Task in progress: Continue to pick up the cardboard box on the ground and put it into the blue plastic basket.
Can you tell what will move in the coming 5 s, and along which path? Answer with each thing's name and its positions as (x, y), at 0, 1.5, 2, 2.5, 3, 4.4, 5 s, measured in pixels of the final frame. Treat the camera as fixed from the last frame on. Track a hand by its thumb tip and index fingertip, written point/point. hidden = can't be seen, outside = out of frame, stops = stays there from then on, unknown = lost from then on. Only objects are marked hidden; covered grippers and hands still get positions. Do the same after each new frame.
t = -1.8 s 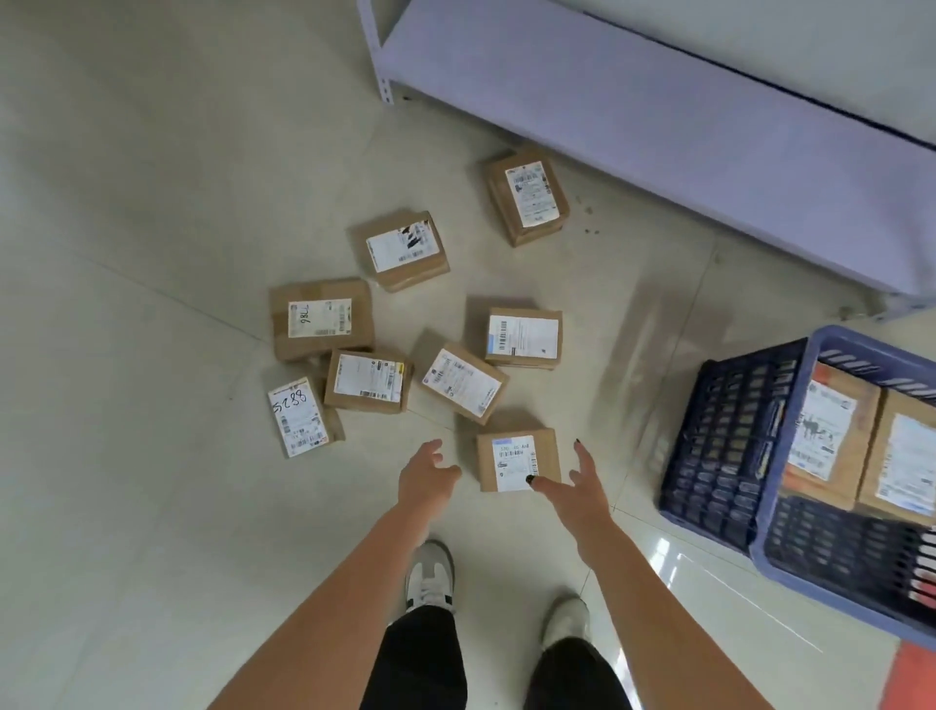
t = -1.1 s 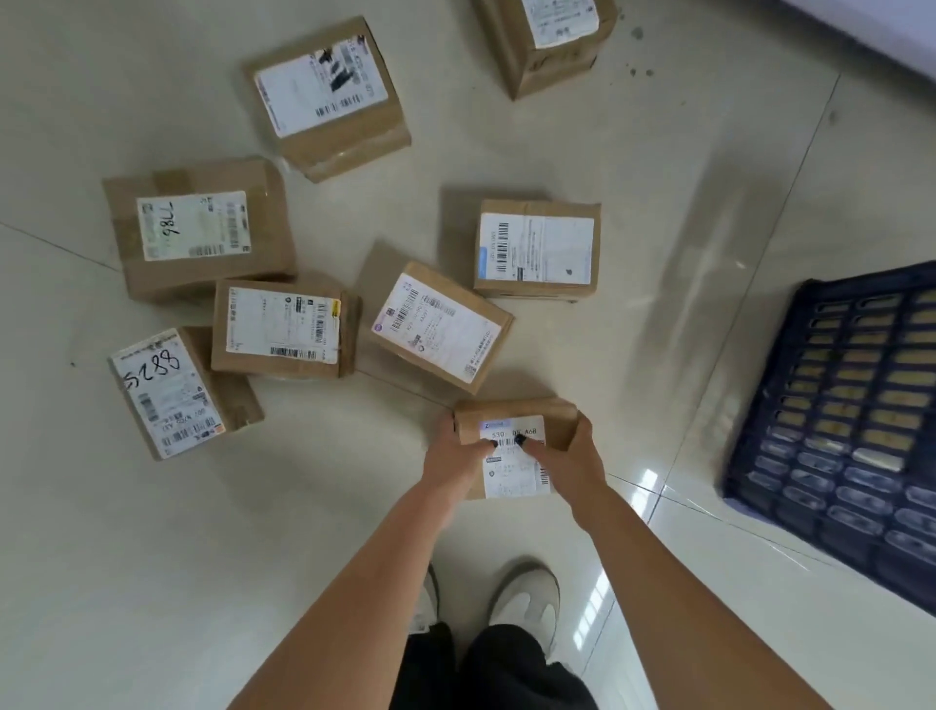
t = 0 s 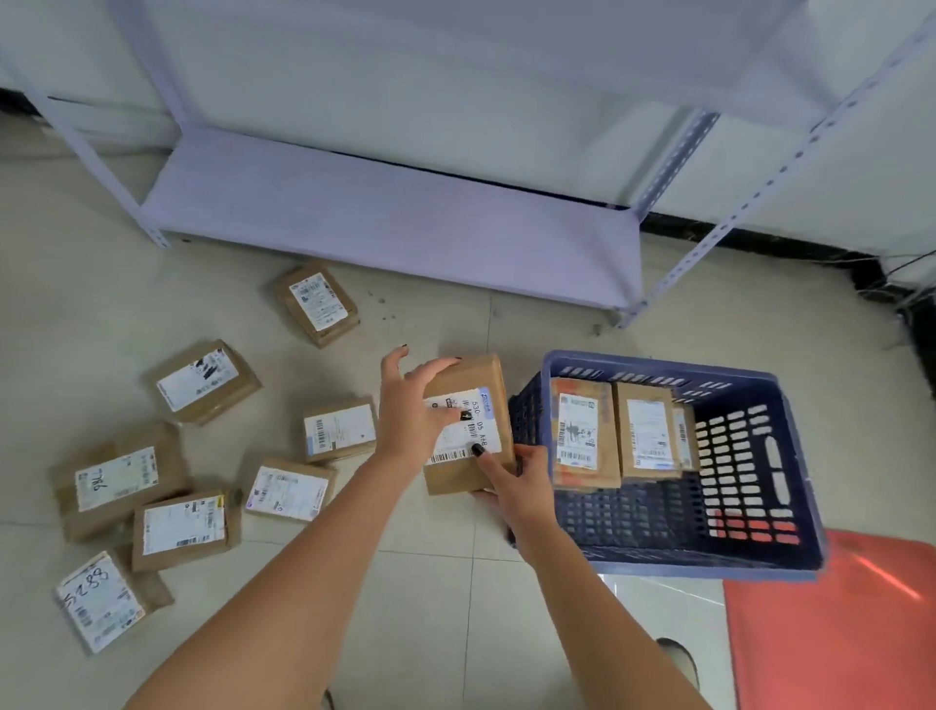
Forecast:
small cardboard box with blue-tagged white label: (465, 425) (694, 427) stops
left hand: (458, 415)/(456, 360) (694, 462)/(672, 426) (695, 441)/(675, 434) (747, 392)/(720, 358) (851, 460)/(799, 412) outside (93, 540)/(97, 515)
right hand: (479, 452)/(504, 447) (704, 450)/(700, 441) (697, 448)/(702, 443) (759, 409)/(761, 400) (878, 472)/(847, 423) (1, 568)/(126, 470) (134, 525)/(174, 487)

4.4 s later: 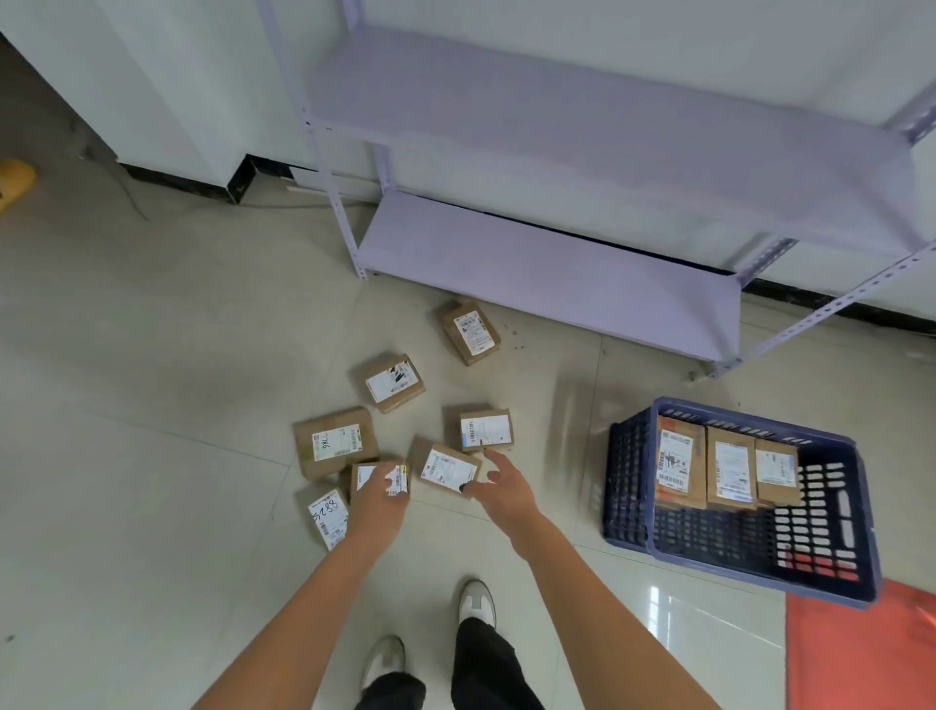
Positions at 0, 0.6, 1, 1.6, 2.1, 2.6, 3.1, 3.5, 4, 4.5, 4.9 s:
cardboard box with yellow-cornered white label: (380, 480) (380, 480) (381, 483) (396, 488) (544, 520) (753, 583) (812, 557) (819, 553) (811, 544) (787, 539) (785, 538)
left hand: (396, 492)/(397, 466) (356, 481)/(353, 466) (362, 478)/(355, 473) (373, 491)/(368, 467) (527, 520)/(518, 472) (733, 581)/(715, 537) (793, 559)/(771, 528) (797, 561)/(776, 541) (799, 547)/(777, 519) (778, 541)/(751, 515) (776, 542)/(753, 533)
right hand: (464, 487)/(483, 452) (388, 476)/(402, 456) (390, 493)/(406, 474) (410, 505)/(429, 477) (556, 551)/(583, 524) (775, 610)/(800, 589) (836, 577)/(859, 552) (845, 565)/(858, 535) (826, 566)/(841, 536) (801, 561)/(824, 547) (797, 550)/(818, 551)

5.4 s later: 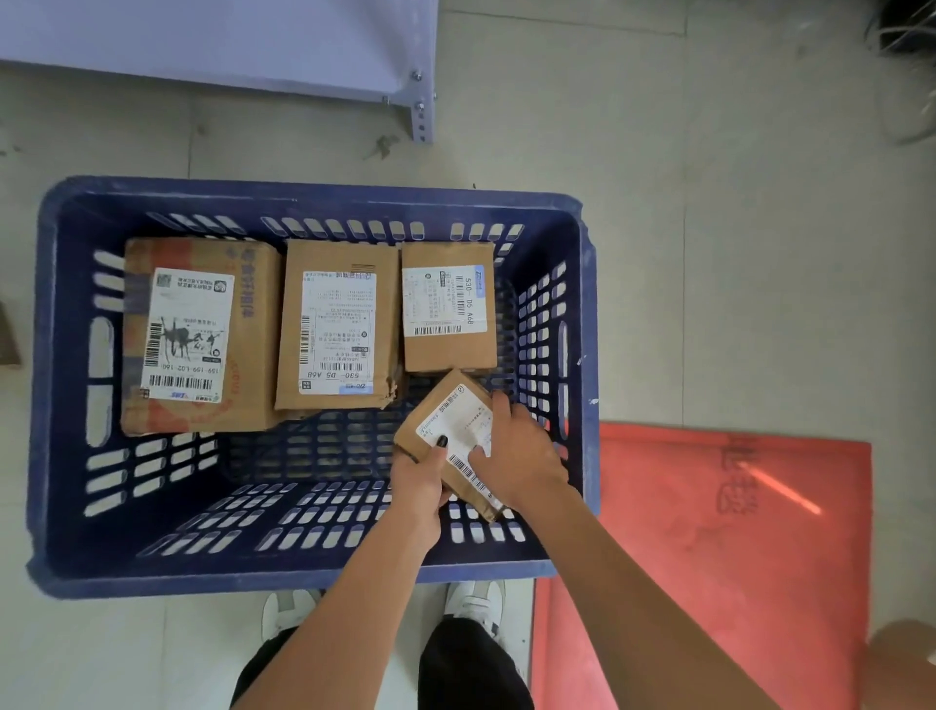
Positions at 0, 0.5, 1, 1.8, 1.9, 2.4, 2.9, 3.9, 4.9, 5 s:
cardboard box with yellow-cornered white label: (461, 439) (455, 423) (470, 416) (476, 421) stops
left hand: (444, 448)/(436, 437) (460, 440)/(462, 433) (476, 446)/(466, 424) outside outside unknown
right hand: (474, 448)/(493, 397) (452, 424)/(452, 363) (496, 438)/(473, 380) outside outside unknown

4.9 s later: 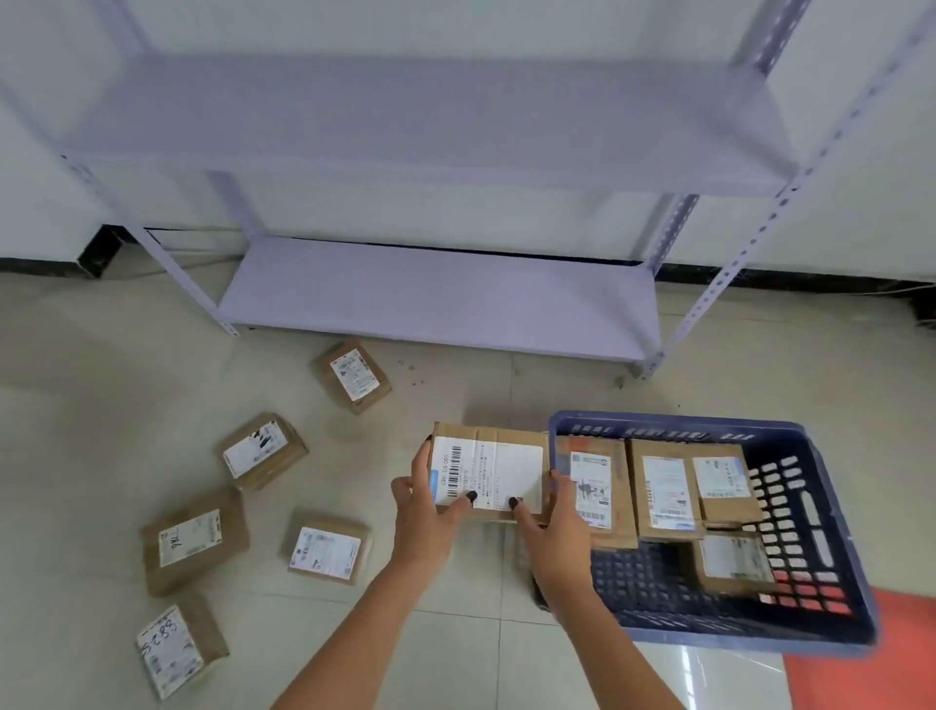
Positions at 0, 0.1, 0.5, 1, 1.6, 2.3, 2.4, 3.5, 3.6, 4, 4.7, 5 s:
cardboard box with blue-striped barcode label: (490, 473) (557, 489) (772, 580) (780, 590) (728, 557) (746, 556) stops
left hand: (466, 496)/(432, 438) (540, 511)/(502, 451) (780, 617)/(728, 547) (780, 622)/(736, 561) (721, 581)/(696, 535) (730, 588)/(697, 548) (732, 601)/(700, 557) outside/(19, 671) outside outside (172, 500)/(167, 484) (222, 491)/(211, 476)
right hand: (515, 502)/(543, 470) (592, 519)/(617, 485) (845, 619)/(853, 578) (848, 626)/(853, 590) (783, 588)/(771, 545) (805, 606)/(790, 561) (810, 621)/(795, 572) outside/(205, 577) outside/(133, 571) outside/(75, 440) (189, 475)/(221, 438) (259, 467)/(288, 440)

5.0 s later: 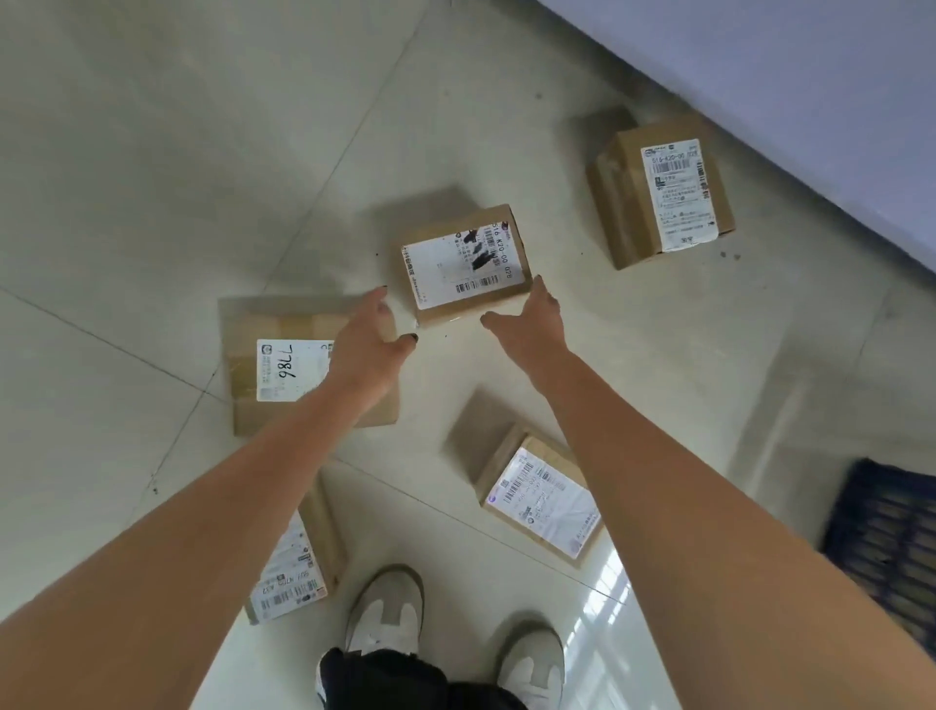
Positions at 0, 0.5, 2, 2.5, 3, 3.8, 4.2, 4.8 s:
cardboard box with black-blotted label: (465, 265) (526, 298) hidden outside outside outside outside outside
left hand: (411, 335)/(384, 290) (484, 328)/(453, 294) unknown
right hand: (484, 316)/(533, 278) (562, 346)/(581, 345) unknown

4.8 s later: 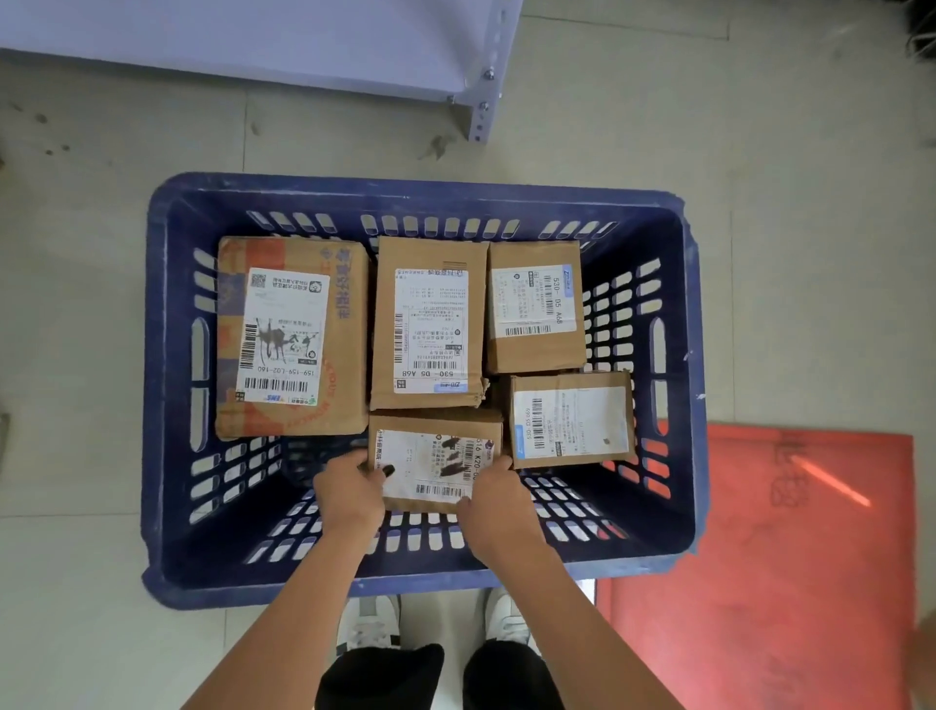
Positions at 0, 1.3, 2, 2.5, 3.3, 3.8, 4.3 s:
left hand: (380, 469)/(384, 462) (383, 447)/(380, 451) (324, 519)/(321, 481) unknown
right hand: (471, 499)/(507, 457) (476, 489)/(475, 457) (447, 551)/(460, 494) unknown

